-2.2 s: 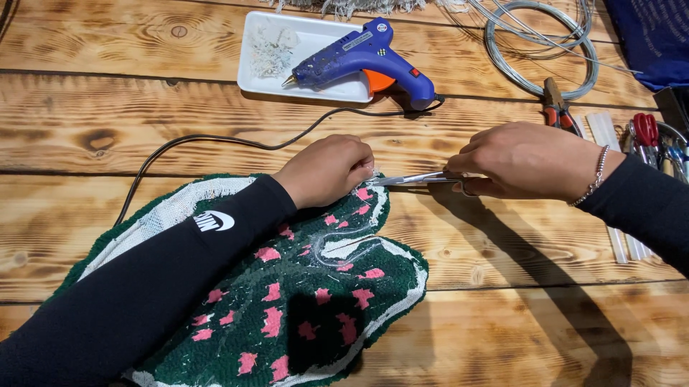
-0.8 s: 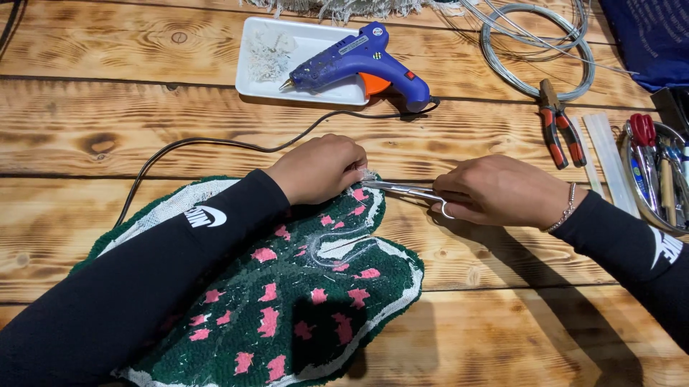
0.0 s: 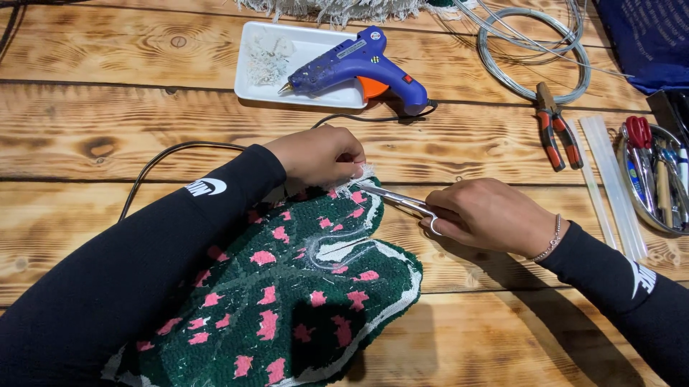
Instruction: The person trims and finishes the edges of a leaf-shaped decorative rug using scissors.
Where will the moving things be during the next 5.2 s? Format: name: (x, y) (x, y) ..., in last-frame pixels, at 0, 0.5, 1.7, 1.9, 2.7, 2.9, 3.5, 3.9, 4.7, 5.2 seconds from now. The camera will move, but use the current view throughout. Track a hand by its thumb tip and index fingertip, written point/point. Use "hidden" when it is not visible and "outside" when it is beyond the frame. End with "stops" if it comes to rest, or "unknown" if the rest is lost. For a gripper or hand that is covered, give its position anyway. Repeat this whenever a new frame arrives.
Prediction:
silver metal scissors: (404, 201) (406, 205) (421, 196) (413, 192) (400, 197) stops
right hand: (433, 227)/(432, 211) (427, 228)/(433, 222) (433, 232)/(442, 210) (429, 222)/(441, 208) (425, 224)/(429, 210) (423, 226)/(430, 212) (424, 221)/(433, 211) (419, 220)/(433, 211) stops

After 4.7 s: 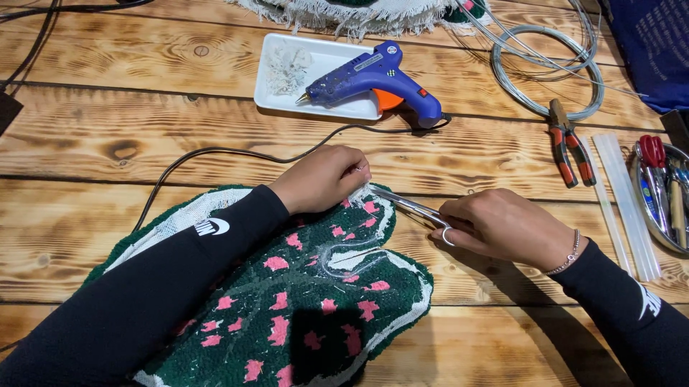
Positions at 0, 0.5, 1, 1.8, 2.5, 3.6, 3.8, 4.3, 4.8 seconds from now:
silver metal scissors: (413, 207) (412, 208) (413, 208) (428, 203) (430, 157) (456, 142) (465, 142) (467, 143) (441, 155)
left hand: (367, 176)/(357, 178) (367, 195)/(364, 188) (367, 184)/(363, 182) (357, 168)/(355, 168) (297, 67)/(295, 59) (341, 97)/(335, 97) (309, 60)/(298, 63) (318, 60)/(299, 68) (381, 208)/(378, 196)
right hand: (434, 240)/(439, 221) (433, 237)/(438, 218) (433, 237)/(441, 221) (443, 237)/(452, 214) (429, 190)/(414, 188) (467, 156)/(435, 159) (488, 151)/(446, 157) (481, 159)/(443, 165) (441, 182)/(414, 172)

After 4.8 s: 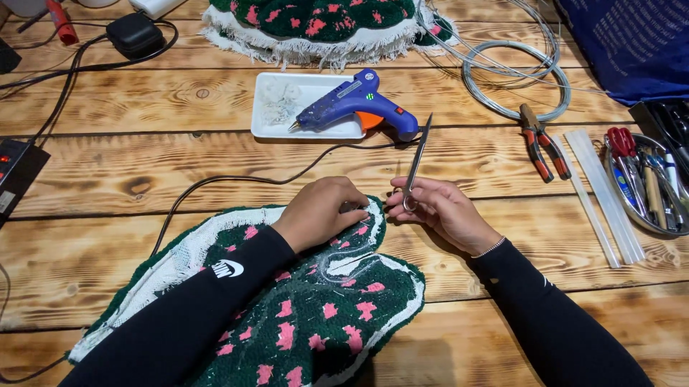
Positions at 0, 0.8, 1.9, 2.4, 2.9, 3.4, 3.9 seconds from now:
silver metal scissors: (416, 166) (419, 198) (395, 238) (388, 235) (387, 237) (380, 232) (373, 232)
left hand: (365, 218)/(362, 207) (364, 215)/(363, 209) (358, 211)/(354, 206) (356, 208)/(357, 200) (354, 205)/(358, 198) (345, 198)/(344, 192) (335, 206)/(335, 201)
right hand: (417, 190)/(394, 183) (416, 229)/(408, 236) (417, 285)/(427, 272) (404, 283)/(424, 274) (395, 284)/(421, 278) (391, 274)/(409, 264) (389, 274)/(408, 260)

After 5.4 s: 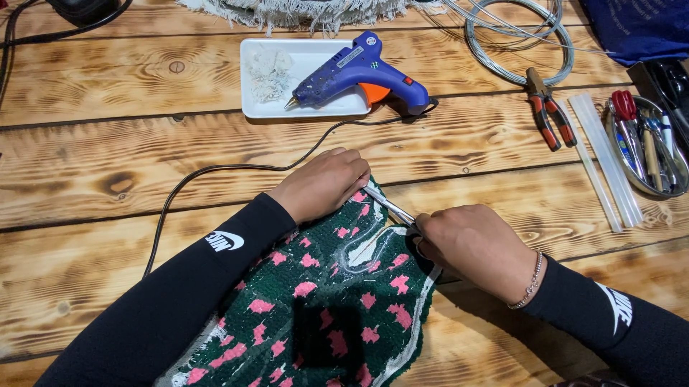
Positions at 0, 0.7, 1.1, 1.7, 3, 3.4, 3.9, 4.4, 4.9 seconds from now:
silver metal scissors: (396, 211) (409, 193) (401, 165) (400, 162) (402, 170) (401, 171) (399, 171) (398, 169) (404, 171)
left hand: (367, 184)/(360, 179) (306, 100)/(309, 102) (274, 63)/(271, 69) (282, 70)/(273, 75) (317, 82)/(304, 85) (324, 91)/(309, 93) (338, 98)/(322, 98) (359, 129)/(341, 131) (328, 168)/(330, 157)
right hand: (421, 247)/(434, 237) (429, 229)/(449, 218) (419, 201)/(435, 190) (417, 197)/(434, 186) (418, 205)/(436, 192) (416, 204)/(436, 194) (414, 208)/(437, 193) (415, 207)/(440, 196) (420, 206)/(442, 196)

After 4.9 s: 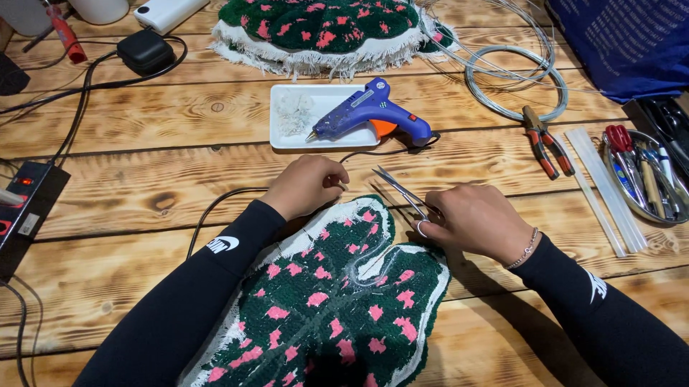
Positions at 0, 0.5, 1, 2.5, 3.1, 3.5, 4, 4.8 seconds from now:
silver metal scissors: (406, 193) (405, 214) (414, 214) (422, 215) (417, 224) (416, 223) (416, 223) (415, 229)
left hand: (340, 192)/(342, 182) (359, 209)/(352, 200) (360, 206)/(360, 201) (373, 214)/(370, 207) (372, 207)/(369, 204) (372, 201)/(366, 200) (375, 199)/(371, 198) (377, 200)/(372, 199)
right hand: (421, 225)/(441, 217) (427, 243)/(435, 227) (435, 243)/(447, 226) (454, 244)/(458, 225) (449, 254)/(446, 234) (443, 249)/(445, 233) (439, 248)/(440, 232) (440, 251)/(439, 236)

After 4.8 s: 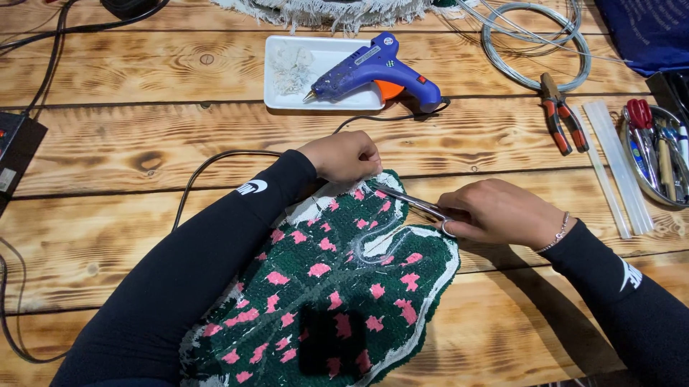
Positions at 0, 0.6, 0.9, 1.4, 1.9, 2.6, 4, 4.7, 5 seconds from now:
silver metal scissors: (418, 204) (413, 192) (414, 190) (411, 189) (410, 189) (409, 189) (419, 190) (423, 185) (430, 180)
left hand: (379, 172)/(373, 171) (376, 171)/(373, 171) (376, 173)/(371, 173) (372, 184)/(366, 179) (369, 182)/(364, 178) (366, 179)/(361, 178) (298, 60)/(286, 67) (380, 179)/(375, 174) (353, 139)/(350, 140)
right hand: (443, 228)/(443, 213) (441, 217)/(447, 203) (456, 206)/(454, 197) (455, 207)/(447, 192) (454, 210)/(447, 194) (454, 208)/(448, 193) (451, 213)/(452, 194) (454, 212)/(456, 190) (458, 209)/(461, 186)

